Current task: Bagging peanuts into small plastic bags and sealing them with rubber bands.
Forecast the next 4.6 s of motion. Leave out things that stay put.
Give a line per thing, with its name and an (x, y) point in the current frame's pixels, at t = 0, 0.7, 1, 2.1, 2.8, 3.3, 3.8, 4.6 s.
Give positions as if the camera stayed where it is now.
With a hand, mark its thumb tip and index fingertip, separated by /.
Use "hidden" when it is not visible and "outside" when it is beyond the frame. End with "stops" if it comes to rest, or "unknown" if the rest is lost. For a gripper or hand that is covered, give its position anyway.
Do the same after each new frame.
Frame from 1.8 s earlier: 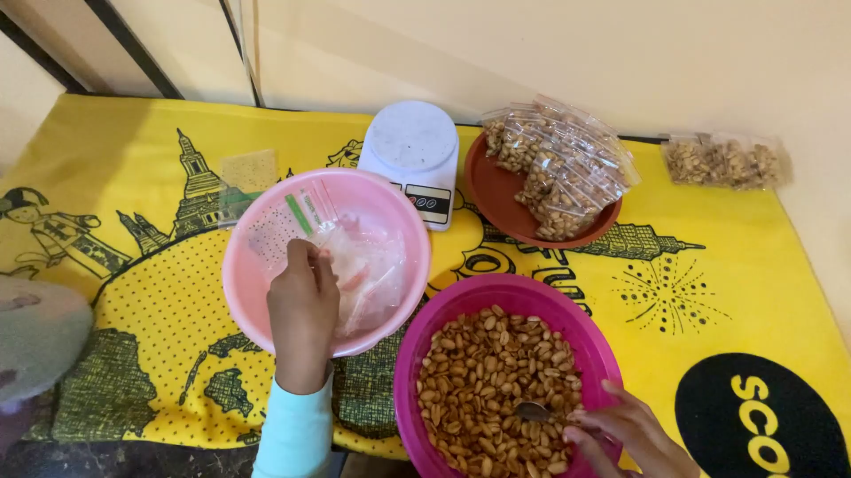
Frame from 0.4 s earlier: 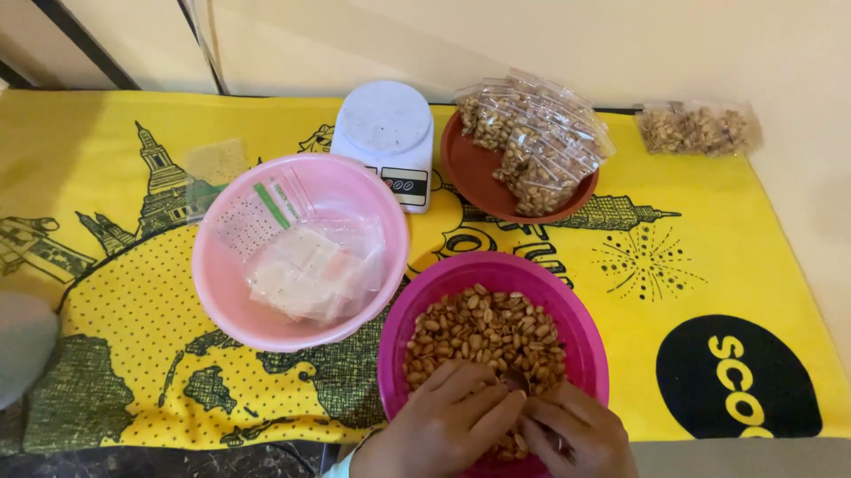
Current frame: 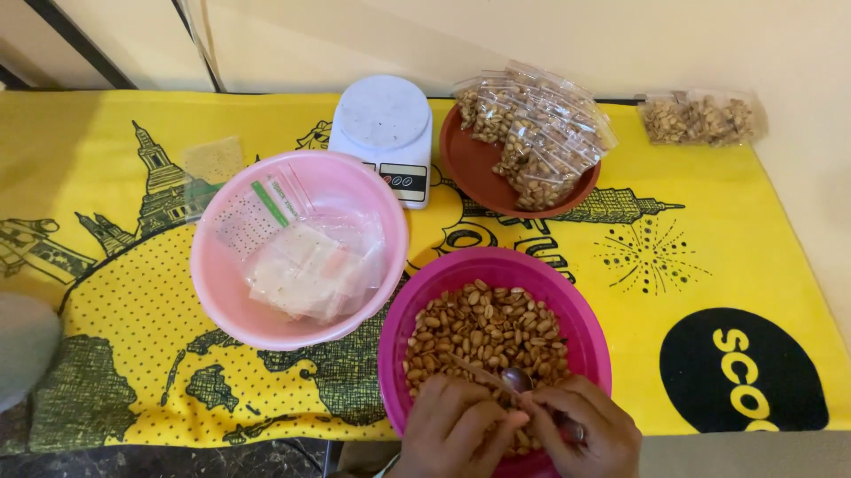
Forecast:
metal spoon: (532, 392) (556, 429) (544, 426) (535, 411) (548, 376) (525, 358) (521, 386) (563, 390)
small clear plastic bag: (489, 378) (528, 381) (514, 382) (513, 404) (477, 396) (455, 373) (454, 371) (476, 374)
left hand: (527, 416)/(497, 415) (513, 418)/(515, 403) (507, 414)/(502, 405) (533, 424)/(534, 391) (498, 408)/(480, 356) (481, 384)/(455, 335) (483, 381)/(458, 334) (502, 389)/(478, 346)
right hand: (526, 407)/(530, 395) (515, 424)/(520, 424) (516, 418)/(522, 420) (545, 413)/(542, 410) (583, 393)/(564, 376) (551, 375)/(535, 352) (531, 389)/(514, 352) (607, 397)/(622, 364)

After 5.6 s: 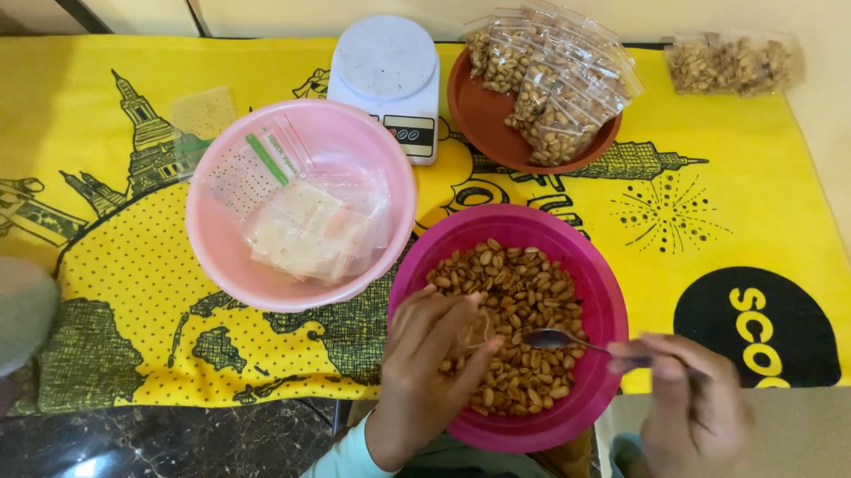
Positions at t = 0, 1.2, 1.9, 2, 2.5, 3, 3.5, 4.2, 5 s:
metal spoon: (596, 348) (615, 352) (561, 328) (544, 335) (538, 351) (613, 341) (615, 335) (539, 352) (596, 336)
small clear plastic bag: (475, 333) (485, 334) (471, 329) (472, 330) (473, 331) (480, 336) (481, 341) (473, 334) (491, 345)
left hand: (498, 340)/(477, 301) (505, 346)/(482, 307) (500, 340)/(474, 306) (498, 341)/(475, 307) (498, 344)/(473, 305) (500, 343)/(478, 315) (507, 355)/(482, 316) (499, 345)/(473, 310) (516, 363)/(496, 324)
right hand: (664, 358)/(651, 338) (692, 343)/(702, 312) (604, 336)/(592, 311) (576, 340)/(569, 314) (561, 333)/(549, 300) (681, 329)/(686, 283) (675, 352)/(694, 307) (553, 344)/(537, 312) (647, 328)/(648, 289)

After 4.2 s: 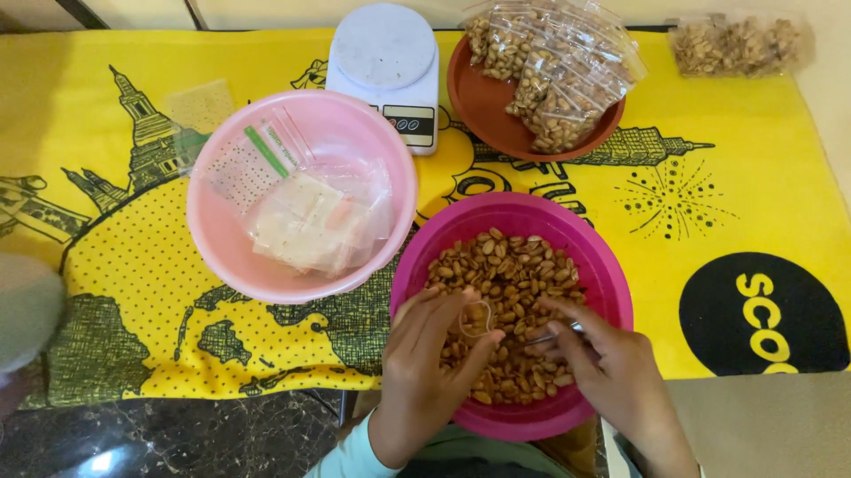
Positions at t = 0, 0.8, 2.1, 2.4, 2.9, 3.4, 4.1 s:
metal spoon: (540, 340) (596, 322) (583, 340) (604, 328) (592, 335) (571, 332) (584, 332)
small clear plastic bag: (472, 323) (491, 333) (512, 336) (504, 325) (509, 324) (501, 320) (497, 323)
left hand: (498, 333)/(471, 298) (516, 351)/(495, 312) (512, 373)/(494, 288) (493, 343)/(466, 282) (500, 342)/(477, 288) (502, 343)/(478, 285) (484, 334)/(464, 275)
right hand: (554, 332)/(538, 300) (648, 312)/(648, 273) (649, 353)/(627, 326) (703, 341)/(671, 350) (670, 353)/(643, 341) (643, 346)/(622, 329) (660, 349)/(647, 337)

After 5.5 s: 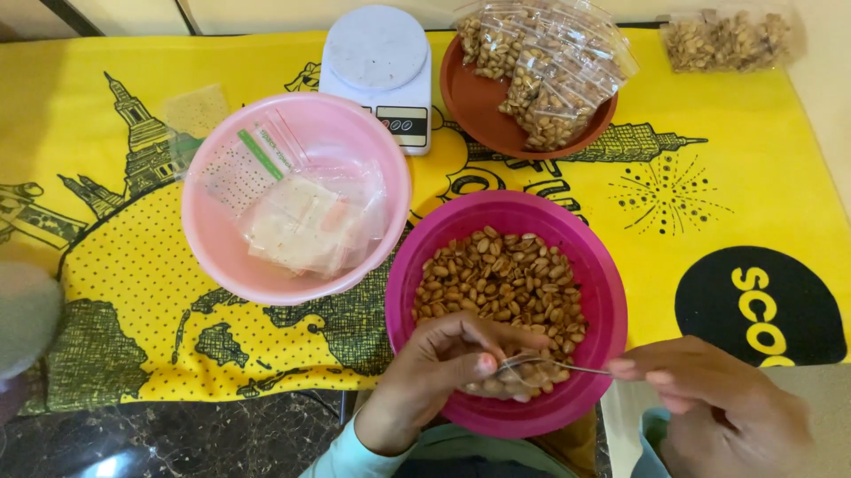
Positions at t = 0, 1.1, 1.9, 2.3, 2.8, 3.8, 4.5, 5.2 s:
metal spoon: (582, 369) (525, 316) (603, 316) (618, 319) (485, 306) (598, 300) (597, 337) (486, 292)
small clear plastic bag: (515, 373) (430, 305) (499, 325) (480, 335) (418, 309) (488, 326) (496, 341) (414, 307)
left hand: (497, 358)/(499, 357) (402, 308)/(423, 282) (481, 314)/(482, 306) (455, 316)/(475, 304) (388, 300)/(410, 278) (469, 306)/(477, 297) (480, 319)/(489, 311) (387, 301)/(401, 283)
right hand: (658, 394)/(639, 366) (553, 303)/(535, 283) (672, 320)/(661, 291) (702, 331)/(691, 319) (510, 310)/(488, 291) (673, 306)/(670, 277) (680, 380)/(675, 331) (521, 288)/(496, 278)

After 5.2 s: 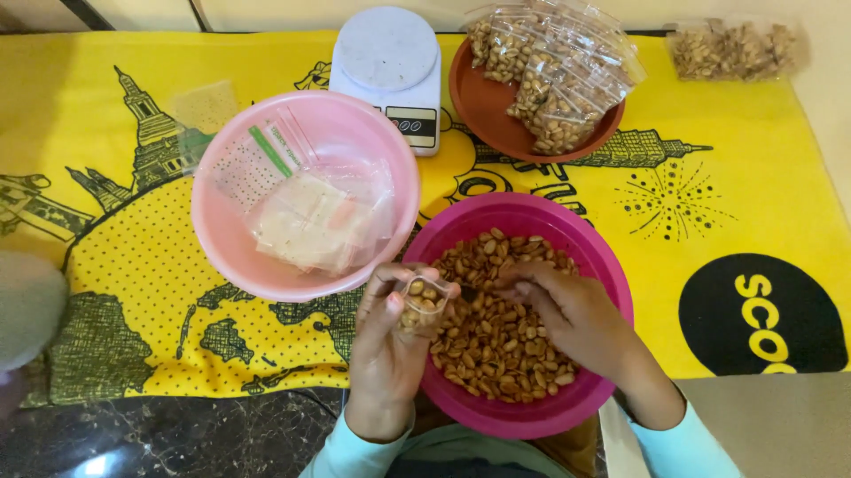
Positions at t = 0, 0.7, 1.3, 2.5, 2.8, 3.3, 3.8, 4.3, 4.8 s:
metal spoon: (492, 292) (556, 279) (602, 297) (589, 333) (599, 332) (614, 305) (598, 306) (589, 308) (534, 286)
small clear plastic bag: (423, 304) (439, 304) (497, 330) (506, 334) (517, 344) (520, 347) (501, 341) (510, 339) (531, 348)
left hand: (397, 297)/(411, 280) (422, 294)/(427, 279) (484, 309)/(489, 302) (518, 340)/(511, 310) (531, 352)/(519, 318) (533, 358)/(515, 328) (522, 346)/(506, 333) (530, 346)/(518, 330) (530, 348)/(536, 327)
right hand: (527, 288)/(503, 277) (596, 261)/(577, 245) (664, 286)/(655, 270) (655, 371)/(631, 331) (691, 359)/(650, 325) (672, 262)/(661, 257) (638, 294)/(629, 272) (635, 299)/(654, 274) (554, 355)/(555, 343)

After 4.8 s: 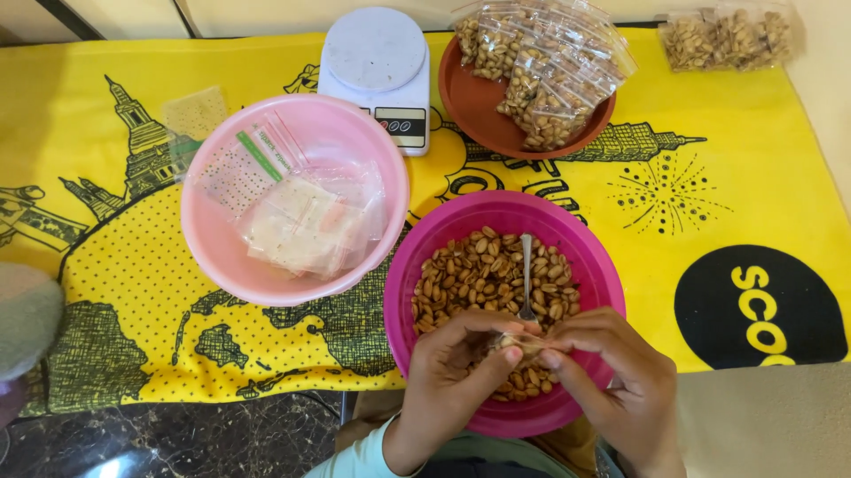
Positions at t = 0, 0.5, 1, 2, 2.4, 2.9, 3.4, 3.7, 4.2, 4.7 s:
small clear plastic bag: (520, 348) (519, 346) (525, 347) (527, 337) (527, 337) (526, 347) (503, 330) (488, 125) (496, 49) (504, 40)
left hand: (517, 349)/(522, 327) (519, 344)/(525, 334) (527, 349)/(530, 341) (523, 345)/(529, 338) (521, 345)/(529, 333) (523, 350)/(518, 345) (500, 342)/(474, 335) (375, 295)/(362, 270) (313, 234)/(304, 205) (305, 238)/(314, 241)
right hand: (544, 355)/(545, 343) (536, 356)/(536, 339) (534, 354)/(533, 341) (538, 357)/(552, 339) (535, 358)/(561, 324) (538, 346)/(547, 336) (511, 357)/(509, 318) (505, 149)/(504, 134) (494, 65)/(498, 34) (543, 260)/(521, 253)

